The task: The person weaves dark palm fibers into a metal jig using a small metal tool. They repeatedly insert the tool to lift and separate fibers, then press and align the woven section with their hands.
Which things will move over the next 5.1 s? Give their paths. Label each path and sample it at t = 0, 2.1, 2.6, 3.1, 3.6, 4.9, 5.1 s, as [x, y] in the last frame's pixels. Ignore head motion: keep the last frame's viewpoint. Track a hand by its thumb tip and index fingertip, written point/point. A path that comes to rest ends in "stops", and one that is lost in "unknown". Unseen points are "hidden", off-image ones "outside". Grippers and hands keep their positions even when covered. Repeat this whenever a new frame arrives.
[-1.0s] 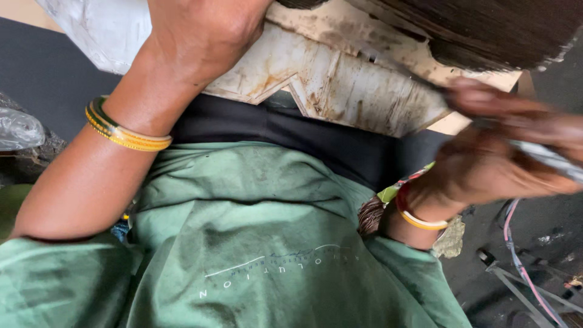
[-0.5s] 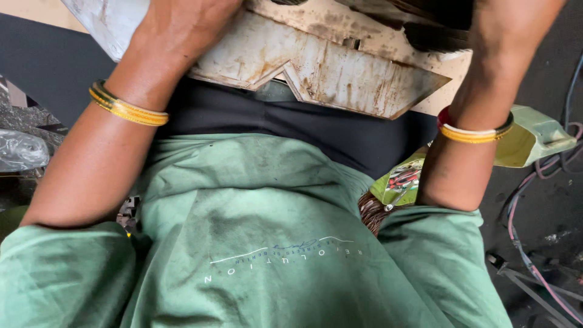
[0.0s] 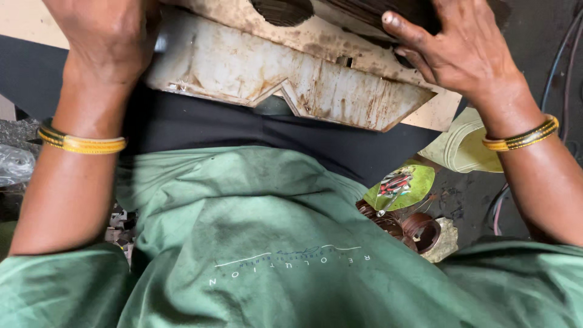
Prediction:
stack of notched metal plates: [287, 69] [287, 69] [287, 69] [287, 69] [279, 65] [272, 75] [272, 75]
left hand: [129, 6]/[140, 1] [130, 2]/outside [138, 8]/outside [159, 38]/[159, 8] [259, 101]/[257, 28] [135, 14]/outside [140, 7]/outside
right hand: [402, 53]/[397, 19] [389, 40]/[359, 17] [378, 67]/[359, 35] [388, 55]/[381, 30] [299, 98]/[321, 47] [364, 73]/[374, 43] [366, 65]/[374, 45]

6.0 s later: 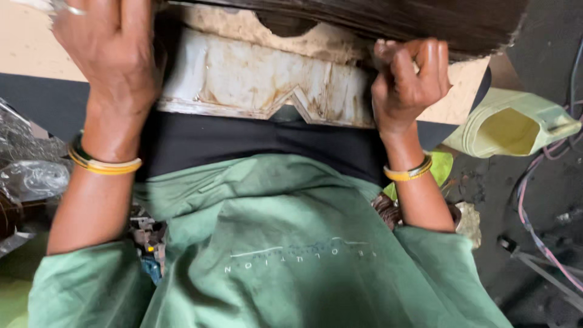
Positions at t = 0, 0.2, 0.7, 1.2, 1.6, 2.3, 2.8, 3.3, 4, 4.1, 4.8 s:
stack of notched metal plates: [287, 77] [287, 77] [287, 77] [291, 70] [293, 77] [273, 78] stops
single thin notched metal sheet: hidden hidden hidden hidden hidden [277, 90] [279, 36] [284, 19] outside outside [301, 8]
left hand: [150, 11]/[141, 6] [156, 7]/outside [171, 26]/outside [279, 105]/[275, 40] [282, 109]/[275, 41] [247, 100]/[267, 78] unknown
right hand: [384, 35]/[391, 53] [390, 37]/[392, 52] [397, 41]/[390, 40] [317, 108]/[335, 52] [321, 122]/[345, 65] [349, 101]/[366, 110] [342, 63]/[340, 69] [358, 69]/[373, 72] [394, 69]/[407, 67] [392, 70]/[406, 66] [375, 83]/[388, 79]

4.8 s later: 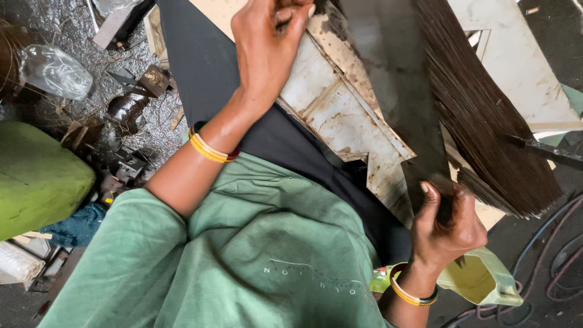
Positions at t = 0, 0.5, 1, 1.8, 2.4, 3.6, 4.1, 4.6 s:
single thin notched metal sheet: [408, 105] [388, 104] [392, 95] [381, 90] [379, 90] [391, 99] [425, 104] hidden
left hand: [307, 7]/[295, 2] [297, 9]/[288, 11] outside outside outside outside outside outside
right hand: [430, 182]/[441, 186] [413, 173]/[426, 178] [405, 160]/[421, 165] [399, 161]/[413, 176] [397, 167]/[411, 174] [407, 149]/[421, 159] [446, 138]/[459, 132] [459, 162]/[478, 159]

